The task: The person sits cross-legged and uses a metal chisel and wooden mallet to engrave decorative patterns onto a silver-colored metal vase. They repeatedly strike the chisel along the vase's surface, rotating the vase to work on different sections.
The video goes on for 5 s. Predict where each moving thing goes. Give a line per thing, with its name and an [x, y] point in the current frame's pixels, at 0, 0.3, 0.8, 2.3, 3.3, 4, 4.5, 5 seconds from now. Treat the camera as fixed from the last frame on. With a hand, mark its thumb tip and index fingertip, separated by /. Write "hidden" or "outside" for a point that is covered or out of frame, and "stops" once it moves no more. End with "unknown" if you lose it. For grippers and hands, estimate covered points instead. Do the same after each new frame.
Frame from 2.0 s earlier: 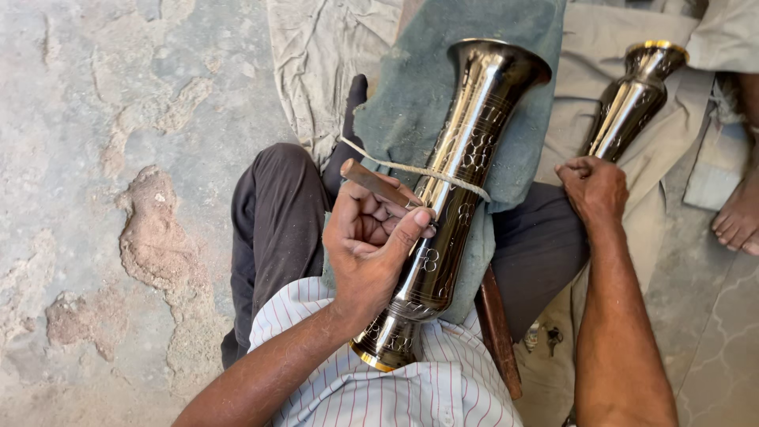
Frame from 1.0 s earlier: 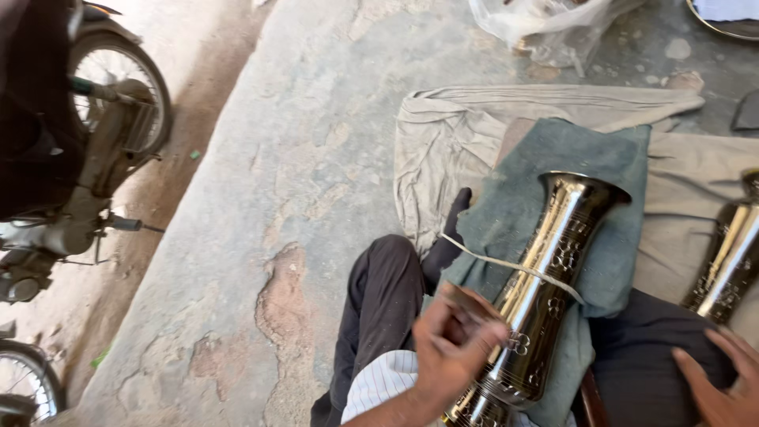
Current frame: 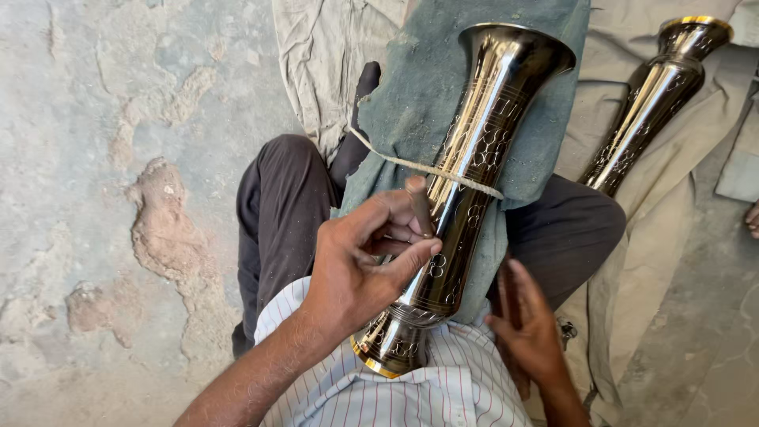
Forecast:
metal chisel: [421, 209] [423, 195] [446, 198] [542, 252] [541, 239] [529, 302] [532, 266] [529, 293]
wooden mallet stick: [511, 320] [669, 258] [558, 134] [639, 295] [647, 317] [628, 372] [658, 376] [643, 395]
left hand: [436, 250]/[430, 212] [436, 241]/[427, 201] [446, 245]/[448, 189] [479, 254]/[535, 242] [504, 233]/[538, 213] [520, 271]/[512, 286] [491, 258]/[524, 260] [519, 262]/[537, 282]
right hand: [492, 314]/[524, 255] [657, 285]/[691, 222] [628, 176]/[635, 159] [544, 331]/[572, 310] [578, 307]/[588, 311] [550, 331]/[568, 348] [549, 343]/[582, 334] [536, 338]/[564, 343]

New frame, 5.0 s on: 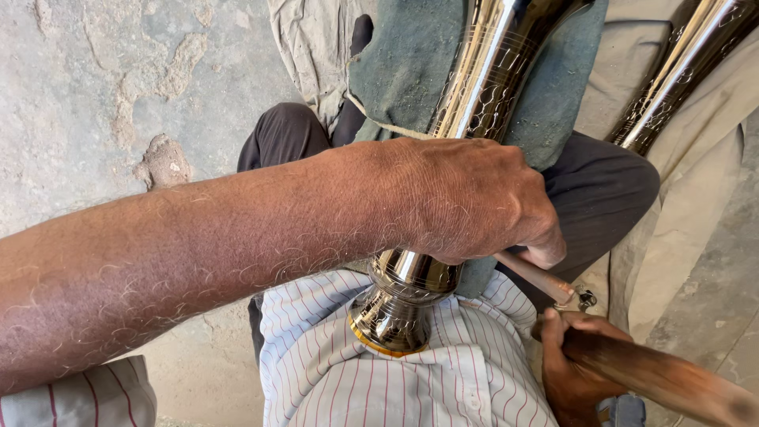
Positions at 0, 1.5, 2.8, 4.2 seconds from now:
metal chisel: [533, 274] [438, 163] [427, 191] [551, 225]
wooden mallet stick: [658, 377] [657, 44] [569, 218] [568, 265]
left hand: [521, 240]/[543, 261] [437, 215]/[438, 159] [448, 214]/[448, 180] [532, 207]/[551, 203]
right hand: [546, 313]/[576, 318] [656, 139]/[682, 113] [509, 262]/[519, 239] [535, 312]/[549, 301]

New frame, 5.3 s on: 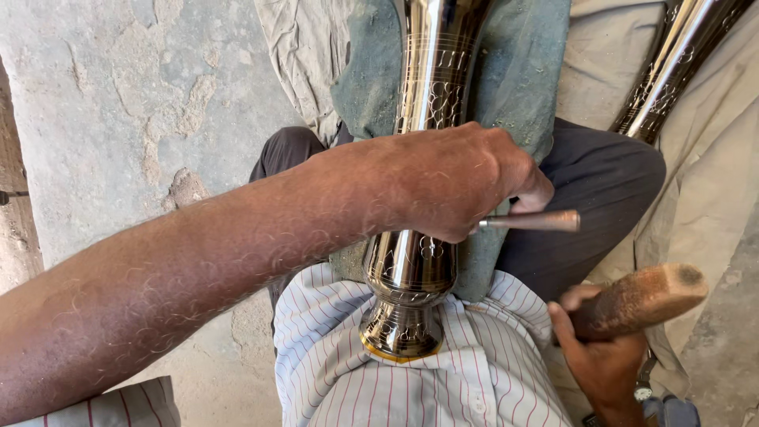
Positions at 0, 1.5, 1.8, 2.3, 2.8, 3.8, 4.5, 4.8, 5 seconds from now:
metal chisel: [530, 221] [521, 199] [498, 177] [454, 161] [404, 183] [301, 188] [439, 171] [444, 175] [475, 177]
wooden mallet stick: [629, 302] [671, 228] [674, 258] [591, 111] [710, 34] [659, 97] [692, 222] [715, 186] [727, 149]
left hand: [491, 216]/[533, 215] [492, 187]/[517, 180] [453, 198]/[490, 162] [439, 205]/[442, 167] [427, 213]/[404, 190] [348, 206]/[314, 187] [435, 222]/[442, 158] [437, 216]/[448, 153] [445, 204]/[475, 156]
right hand: [551, 308]/[568, 301] [588, 262]/[603, 260] [643, 231]/[681, 204] [627, 158]/[634, 112] [627, 114]/[608, 104] [643, 189]/[680, 138] [609, 254]/[627, 224] [634, 202]/[657, 160] [627, 216]/[655, 189]

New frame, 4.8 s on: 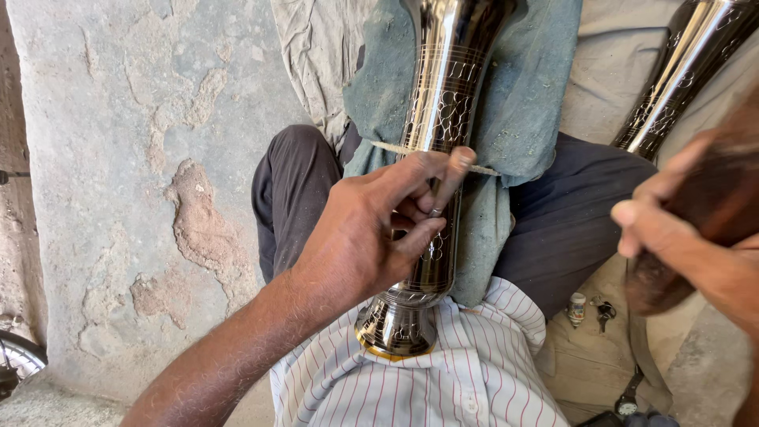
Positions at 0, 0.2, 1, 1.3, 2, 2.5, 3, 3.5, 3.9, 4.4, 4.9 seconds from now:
metal chisel: [451, 181] [480, 185] [508, 262] [509, 209] [506, 210] [442, 169] [390, 182] [410, 195] [486, 200] [504, 259] [454, 176]
wooden mallet stick: [706, 208] [720, 173] [653, 353] [635, 279] [669, 262] [720, 177] [658, 5] [551, 130] [720, 198] [646, 265] [678, 277]
left hand: [442, 220]/[456, 161] [449, 210]/[481, 166] [482, 233]/[516, 244] [459, 218]/[516, 186] [459, 199]/[515, 181] [414, 205]/[436, 161] [415, 220]/[388, 186] [420, 233]/[409, 174] [440, 216]/[472, 188] [475, 227]/[512, 235] [428, 220]/[448, 173]
right hand: [629, 218]/[653, 179] [621, 231]/[650, 207] [556, 298]/[572, 303] [544, 301]/[565, 294] [588, 269]/[615, 251] [640, 173]/[668, 126] [601, 98]/[608, 39] [628, 145]/[619, 94] [647, 239]/[670, 195] [584, 286]/[604, 287] [630, 280]/[688, 228]

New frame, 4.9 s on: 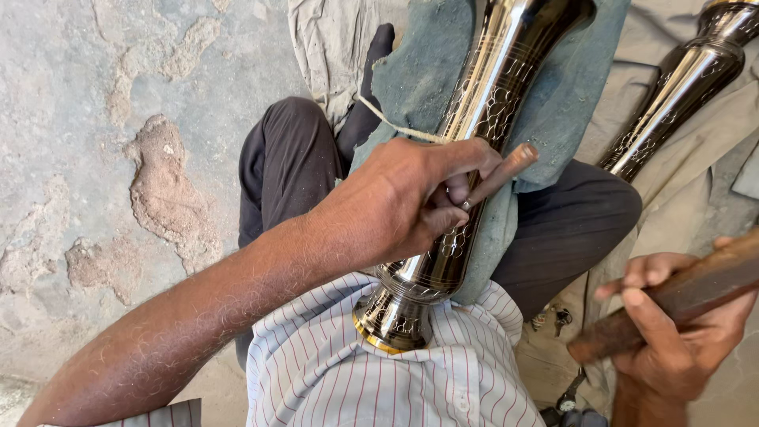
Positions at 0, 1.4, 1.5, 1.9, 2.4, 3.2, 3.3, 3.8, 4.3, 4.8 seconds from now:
metal chisel: [499, 176] [413, 195] [409, 192] [410, 200] [424, 214] [496, 200] [500, 205] [520, 261] [524, 218] [448, 175]
wooden mallet stick: [676, 297] [527, 132] [494, 77] outside [457, 105] [597, 192] [664, 182] [656, 315] [658, 316] [713, 134]
left hand: [462, 217]/[495, 172] [432, 224]/[407, 194] [433, 225]/[406, 202] [439, 232]/[408, 203] [449, 238]/[424, 210] [463, 234]/[488, 198] [463, 239]/[489, 208] [479, 242]/[526, 243] [478, 230]/[535, 213] [445, 226]/[449, 169]
right hand: [631, 296]/[688, 253] [663, 144]/[595, 54] [682, 144]/[598, 57] [688, 144]/[675, 29] [671, 198]/[629, 130] [641, 248]/[658, 204] [631, 261]/[657, 220] [576, 300]/[596, 301] [566, 292]/[585, 296] [642, 205]/[657, 194]

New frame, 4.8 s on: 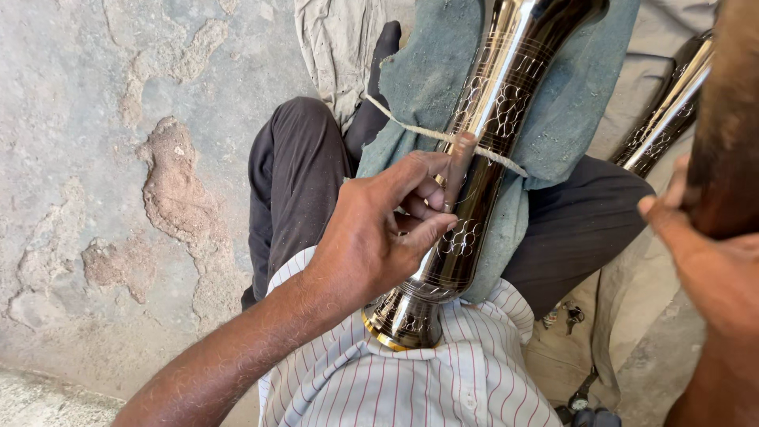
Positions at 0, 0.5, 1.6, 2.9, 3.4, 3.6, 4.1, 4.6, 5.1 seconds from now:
metal chisel: [457, 171] [481, 190] [418, 197] hidden hidden hidden hidden [485, 240] [532, 255]
wooden mallet stick: [729, 125] [571, 139] [479, 132] [538, 194] [534, 197] [533, 196] [536, 198] [619, 221] [616, 266]
left hand: [454, 222]/[457, 165] [470, 239]/[478, 183] [437, 235]/[416, 214] outside/[581, 395] outside/[600, 421] outside/[598, 418] [536, 423]/[600, 398] [466, 257]/[498, 232] [485, 262]/[529, 245]
right hand: [656, 199]/[671, 188] [668, 179]/[636, 133] [619, 150]/[576, 101] [511, 175]/[535, 152] [505, 179]/[537, 154] [505, 180]/[537, 155] [509, 176]/[540, 151] [556, 232]/[583, 225] [559, 297]/[585, 283]

